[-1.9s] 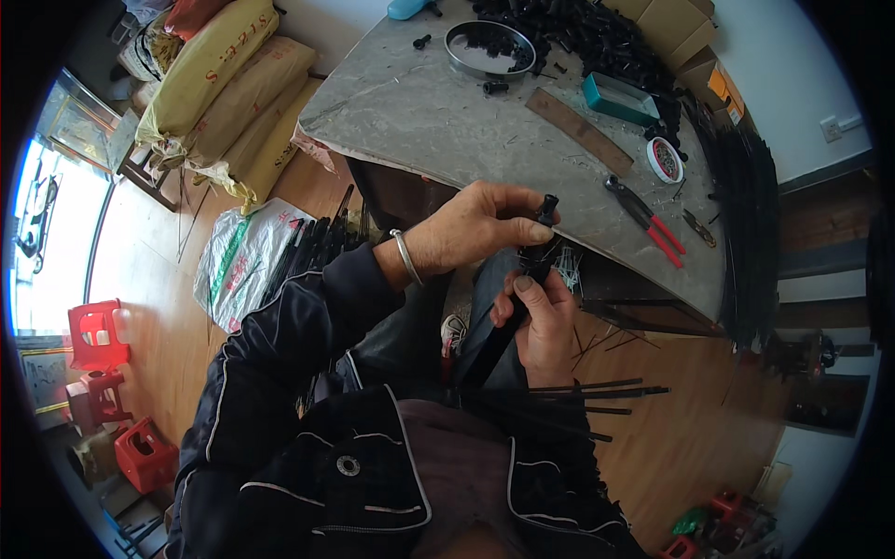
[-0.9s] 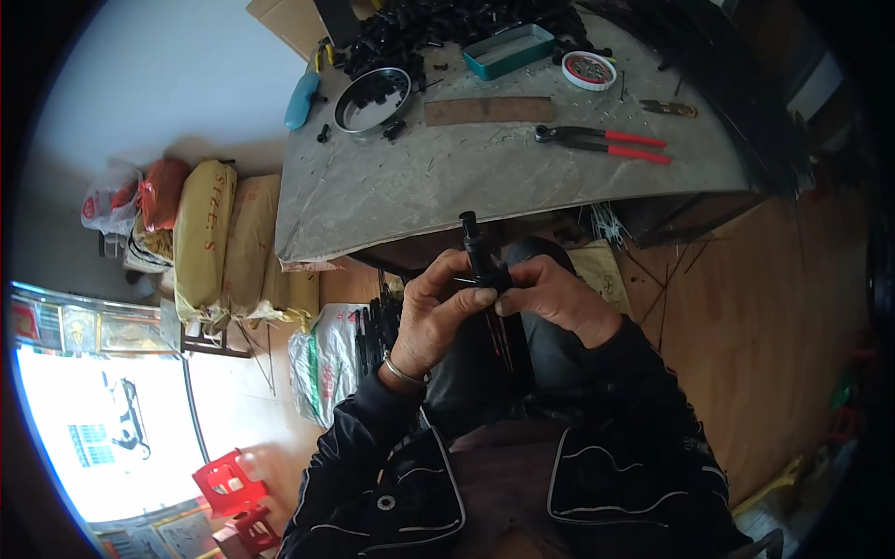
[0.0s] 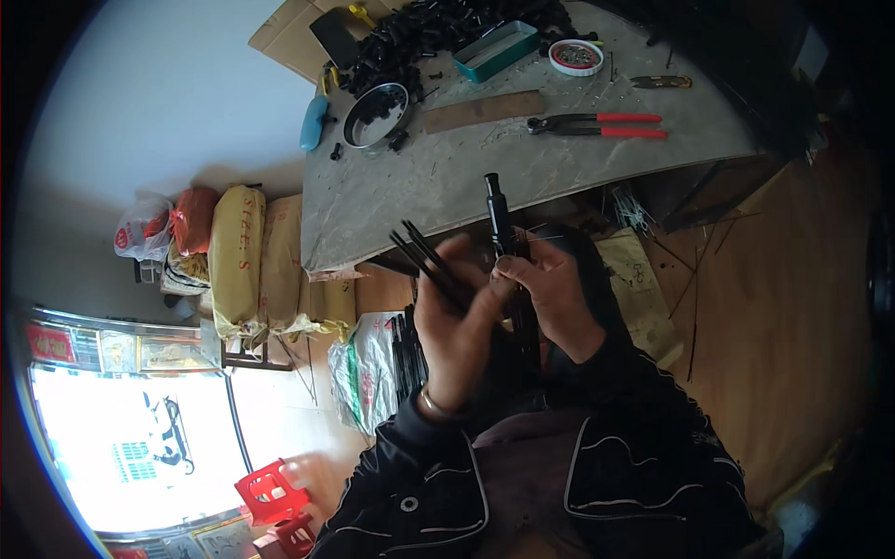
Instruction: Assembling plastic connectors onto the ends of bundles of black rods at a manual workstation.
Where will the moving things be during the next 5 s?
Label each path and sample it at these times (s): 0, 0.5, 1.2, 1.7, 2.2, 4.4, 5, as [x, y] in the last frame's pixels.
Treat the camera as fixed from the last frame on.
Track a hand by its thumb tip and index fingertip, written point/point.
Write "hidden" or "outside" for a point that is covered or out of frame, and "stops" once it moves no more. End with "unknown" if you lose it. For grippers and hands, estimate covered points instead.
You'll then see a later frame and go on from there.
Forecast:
black rod bundle with plastic connector: [506, 286] [479, 290] [482, 290] [477, 290] [476, 294] [489, 292] [497, 297]
left hand: [497, 281]/[460, 241] [482, 263]/[472, 240] [476, 265]/[465, 245] [470, 265]/[460, 246] [466, 270]/[460, 251] [478, 259]/[505, 246] [480, 258]/[523, 255]
right hand: [501, 262]/[494, 238] [491, 275]/[497, 260] [488, 278]/[497, 283] [476, 286]/[488, 289] [483, 291]/[494, 294] [493, 288]/[492, 259] [506, 297]/[496, 261]

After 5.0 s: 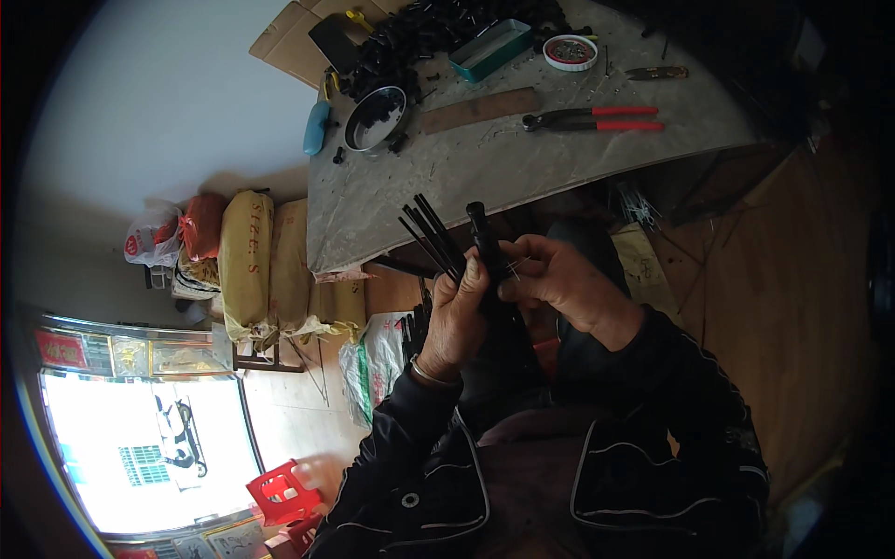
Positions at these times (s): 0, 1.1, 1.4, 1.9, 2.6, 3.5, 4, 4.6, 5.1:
black rod bundle with plastic connector: [492, 293] [488, 286] [488, 286] [491, 286] [492, 288] [459, 271] [465, 270] [462, 272] [442, 277]
left hand: [473, 256]/[517, 251] [467, 236]/[497, 228] [473, 241]/[504, 237] [471, 238]/[503, 236] [475, 245]/[517, 244] [435, 225]/[474, 224] [440, 229]/[467, 212] [432, 232]/[476, 228] [408, 237]/[453, 231]
right hand: [502, 294]/[493, 258] [503, 269]/[509, 273] [502, 272]/[507, 278] [493, 262]/[496, 237] [501, 267]/[510, 246] [464, 240]/[470, 223] [483, 248]/[489, 253] [484, 240]/[488, 249] [470, 226]/[477, 225]

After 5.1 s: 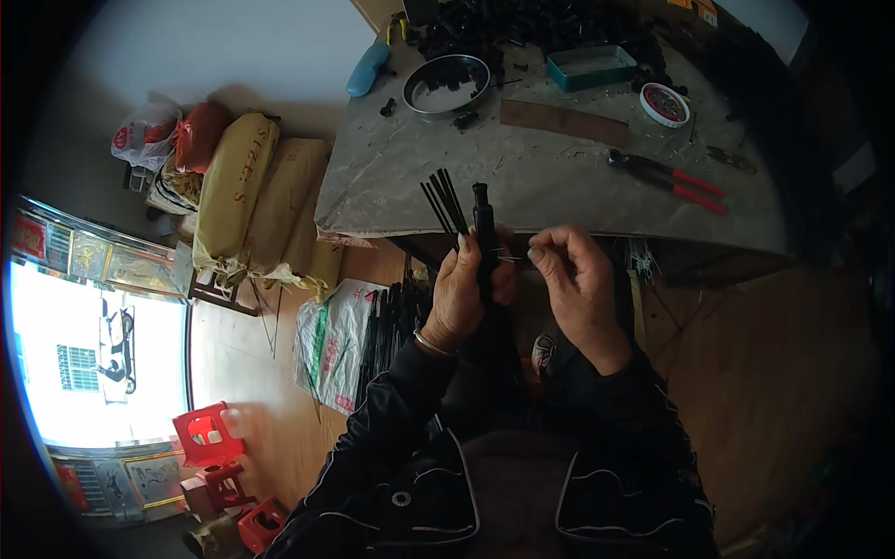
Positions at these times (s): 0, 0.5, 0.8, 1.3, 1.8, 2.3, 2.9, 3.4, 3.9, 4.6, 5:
black rod bundle with plastic connector: [485, 284] [433, 288] [437, 283] [447, 289] [450, 292] [450, 294] [470, 280] [496, 285] [503, 292] [506, 298] [530, 302]
red-handled pincers: [668, 177] [668, 177] [668, 177] [668, 177] [668, 177] [668, 177] [667, 177] [675, 163] [626, 275] [598, 295] [600, 343]
left hand: [464, 229]/[511, 238] [394, 242]/[447, 248] [406, 240]/[458, 247] [415, 247]/[467, 247] [415, 251]/[471, 249] [414, 250]/[470, 249] [438, 239]/[490, 251] [475, 230]/[519, 252] [486, 232]/[526, 257] [494, 240]/[532, 257] [528, 250]/[553, 268]
right hand: [542, 243]/[547, 244] [473, 306]/[473, 299] [479, 280]/[483, 267] [465, 296]/[468, 288] [463, 304]/[471, 299] [464, 305]/[469, 301] [673, 179]/[683, 174] [680, 178]/[692, 175] [636, 286]/[651, 275] [623, 314]/[619, 301] [597, 384]/[591, 366]

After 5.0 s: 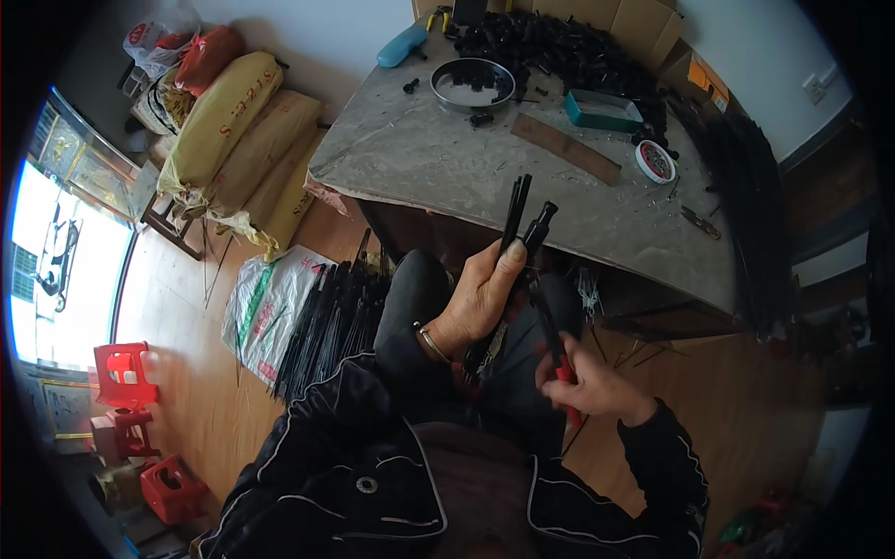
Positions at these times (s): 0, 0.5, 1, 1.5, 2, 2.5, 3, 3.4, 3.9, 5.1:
red-handled pincers: [555, 345] [567, 331] [561, 360] [569, 368] [556, 363] [553, 363] [595, 332] [606, 313] [615, 304] [574, 333]
left hand: [517, 242]/[529, 267] [505, 243]/[518, 271] [500, 248]/[516, 278] [528, 266]/[533, 289] [515, 257]/[527, 280] [512, 254]/[528, 284] [522, 253]/[534, 285] [513, 239]/[527, 279] [525, 238]/[535, 281] [534, 248]/[524, 272]
right hand: [549, 381]/[544, 365] [561, 373]/[561, 366] [567, 370]/[554, 374] [589, 384]/[561, 393] [559, 383]/[543, 388] [538, 381]/[536, 401] [599, 360]/[612, 349] [628, 321]/[642, 312] [642, 306]/[651, 300] [577, 347]/[590, 339]

